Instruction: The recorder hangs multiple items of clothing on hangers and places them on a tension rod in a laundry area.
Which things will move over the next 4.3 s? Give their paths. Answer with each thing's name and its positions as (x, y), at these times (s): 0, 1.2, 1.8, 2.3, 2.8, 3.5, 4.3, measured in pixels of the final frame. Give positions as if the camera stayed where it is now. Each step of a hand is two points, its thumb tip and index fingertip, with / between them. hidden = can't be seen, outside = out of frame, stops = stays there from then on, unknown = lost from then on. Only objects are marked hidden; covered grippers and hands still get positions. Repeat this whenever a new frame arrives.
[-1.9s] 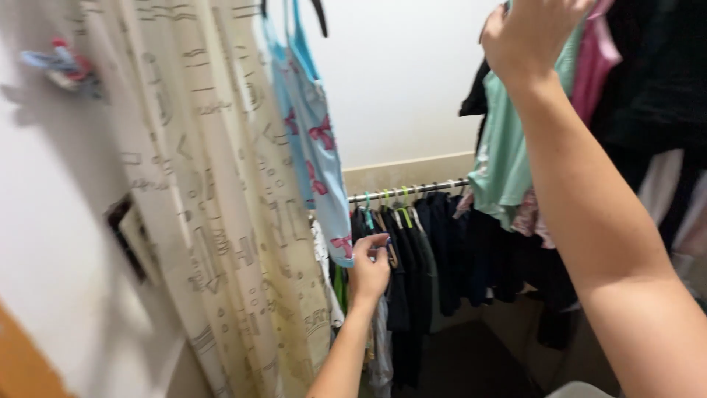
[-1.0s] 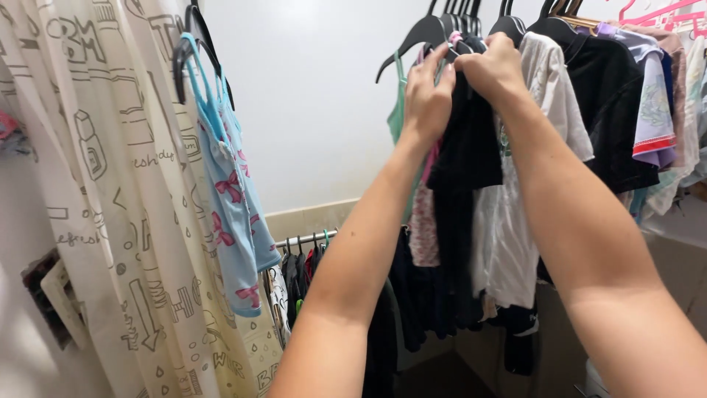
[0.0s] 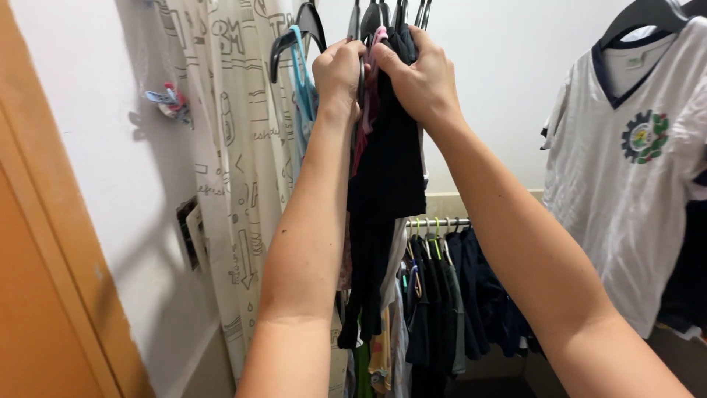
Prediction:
pink floral outfit on hanger: (359, 155) (371, 194) (373, 198) stops
black top and leggings on hanger: (387, 177) (423, 161) (418, 164) (431, 167) (427, 165) (431, 175) (421, 176)
light pink shirt on hanger: hidden hidden hidden hidden (449, 117) (449, 71) (445, 141)
dark T-shirt on hanger: hidden hidden hidden hidden (437, 198) (436, 221) (427, 228)
white navy-trimmed shirt on hanger: (398, 238) (432, 228) (437, 215) (445, 215) (451, 199) (454, 201) (442, 187)
left hand: (357, 47)/(365, 48) (392, 64)/(394, 47) (391, 71)/(415, 24) (390, 63)/(407, 21) (378, 72)/(408, 44) (448, 55)/(410, 65) (425, 58)/(444, 34)
right hand: (379, 47)/(397, 32) (430, 50)/(435, 25) (431, 37)/(428, 22) (421, 42)/(419, 25) (433, 45)/(428, 51) (447, 51)/(444, 30) (454, 46)/(443, 41)

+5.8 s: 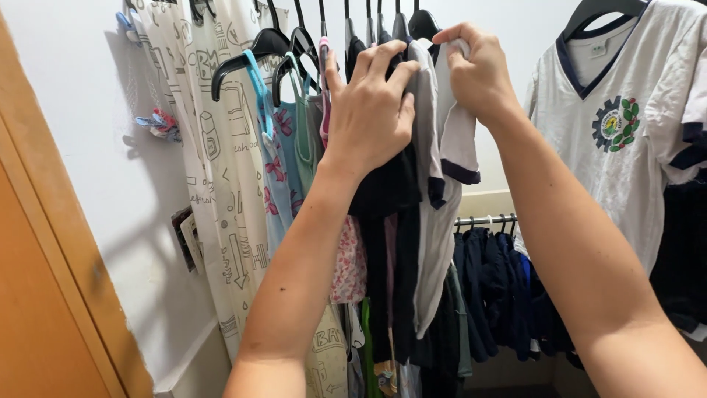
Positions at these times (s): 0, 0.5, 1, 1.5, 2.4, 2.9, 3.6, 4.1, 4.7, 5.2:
dark T-shirt on hanger: (407, 238) (392, 231) (396, 229) (396, 168) stops
white navy-trimmed shirt on hanger: (429, 188) (414, 200) (425, 198) (424, 195) (421, 162) stops
white navy-trimmed shirt on hanger: (457, 149) (445, 167) (449, 165) (453, 152) (395, 152) stops
white V-neck logo shirts on hangers: (602, 155) (602, 155) (602, 155) (602, 155) (553, 168) (479, 185) (477, 173) (436, 146) stops
black crew-neck T-shirt on hanger: (685, 238) (685, 238) (685, 238) (685, 238) (685, 238) (685, 238) (685, 238) (685, 238) (685, 238) (501, 146)
lavender red-cuffed jersey on hanger: hidden hidden hidden hidden outside outside outside outside outside (587, 120)
dusty pink shirt on hanger: hidden hidden hidden hidden hidden (682, 234) (682, 234) (682, 234) (682, 234) (581, 184)
left hand: (409, 98)/(411, 67) (400, 65)/(389, 51) (397, 68)/(389, 41) (402, 77)/(393, 43) (529, 162)/(552, 132) (493, 101)/(472, 66) (476, 118)/(464, 58) (501, 134)/(527, 102) (552, 178)/(577, 162) (585, 75)/(582, 44)
right hand: (448, 47)/(434, 42) (405, 63)/(424, 71) (420, 60)/(433, 63) (445, 49)/(438, 54) (589, 51)/(600, 49) (481, 56)/(488, 54) (490, 53)/(481, 39) (527, 28)/(514, 28) (675, 46)/outside (606, 47)/(621, 44)

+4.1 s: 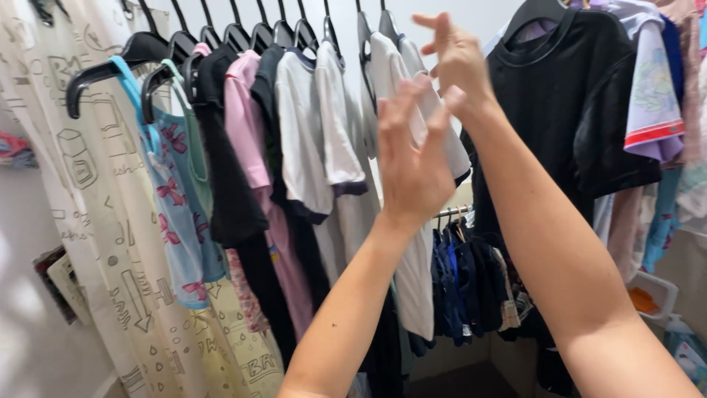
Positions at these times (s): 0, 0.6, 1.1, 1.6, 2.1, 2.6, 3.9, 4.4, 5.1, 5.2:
black crew-neck T-shirt on hanger: (558, 144) (558, 144) (459, 167) (447, 188) (431, 193) (439, 194) (451, 175) stops
blue cartoon-print garment on hanger: hidden hidden hidden (466, 57) (447, 71) (480, 165) (490, 146) stops
lavender red-cuffed jersey on hanger: (654, 99) (623, 111) (516, 117) (491, 130) (468, 140) (496, 142) (540, 148) stops
dusty pink shirt on hanger: (627, 232) (627, 232) (523, 187) (510, 186) (479, 190) (509, 188) (532, 129) (532, 129) (604, 146) (609, 148)
grey and cream striped top on hanger: hidden hidden (529, 224) (521, 214) (479, 219) hidden (606, 196) (580, 201) stops
left hand: (438, 141)/(463, 103) (492, 181)/(515, 163) (506, 70)/(499, 38) (458, 59)/(440, 40) (441, 72)/(423, 50) (467, 82)/(463, 40) (552, 245)/(589, 212) (558, 266)/(585, 254) (551, 270)/(568, 265) (550, 270)/(569, 266)
right hand: (447, 20)/(433, 21) (576, 39)/(615, 16) (520, 41)/(532, 38) (484, 45)/(487, 43) (470, 59)/(490, 19) (503, 28)/(493, 23) (657, 66)/(649, 57) (569, 44)/(576, 37) (650, 64)/(650, 61) (659, 66)/(663, 64)

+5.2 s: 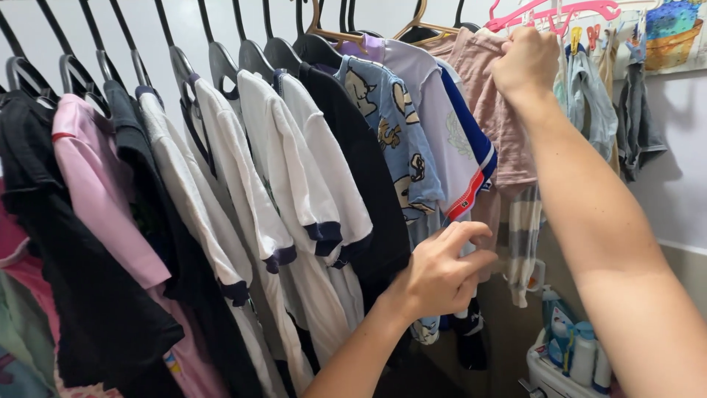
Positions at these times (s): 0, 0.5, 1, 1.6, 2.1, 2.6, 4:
blue cartoon-print garment on hanger: (403, 155) (403, 155) (403, 155) (346, 89) (337, 90) (351, 91) (387, 120)
lavender red-cuffed jersey on hanger: (451, 149) (451, 149) (451, 149) (419, 199) (409, 204) (417, 204) (454, 140)
royal blue jersey on hanger: (475, 127) (475, 127) (475, 127) (451, 175) (437, 181) (448, 177) (481, 120)
white sports jersey on hanger: (436, 89) (436, 89) (437, 169) (437, 244) (463, 178) (494, 183) (494, 183)
dusty pink shirt on hanger: (499, 138) (495, 136) (470, 131) (531, 129) stops
left hand: (472, 268)/(489, 261) (472, 269)/(491, 260) (471, 271)/(489, 261) (423, 116)/(422, 71) (409, 123)/(411, 69) (419, 131)/(416, 72) (435, 170)/(415, 107)
right hand: (509, 56)/(511, 54) (517, 48)/(517, 43) (482, 35)/(486, 34) (414, 60)/(408, 43) (451, 43)/(454, 30) (433, 61)/(435, 55) (446, 54)/(446, 46)

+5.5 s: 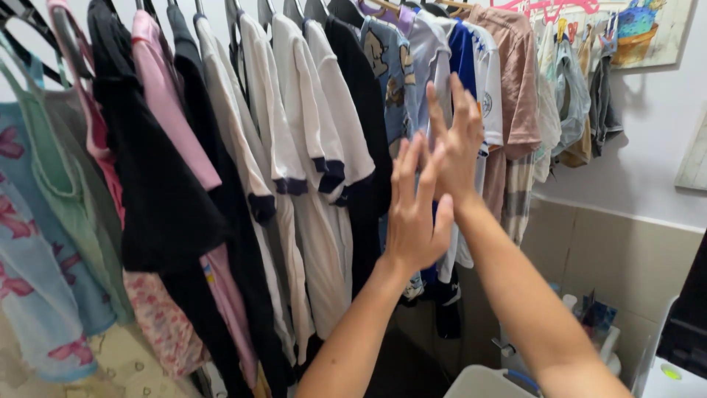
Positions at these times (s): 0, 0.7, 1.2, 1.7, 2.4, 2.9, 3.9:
left hand: (442, 208)/(437, 161) (404, 310)/(396, 268) (350, 354)/(324, 306) (341, 374)/(314, 327) (360, 377)/(338, 332) (384, 366)/(373, 316) (368, 316)/(390, 257)
right hand: (415, 142)/(429, 96) (459, 273)/(504, 228) (433, 317)/(481, 266) (437, 319)/(484, 266) (463, 303)/(509, 249) (470, 307)/(503, 253) (454, 281)/(469, 227)

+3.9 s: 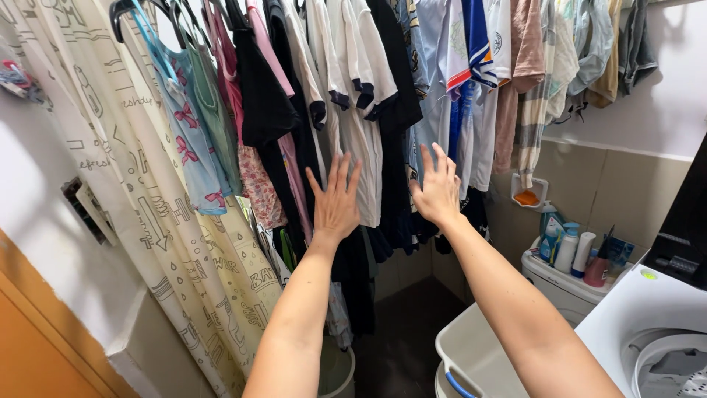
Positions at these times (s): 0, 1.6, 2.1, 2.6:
right hand: (412, 183)/(425, 144) (391, 278)/(387, 272) (395, 317)/(391, 311) (418, 313)/(414, 298)

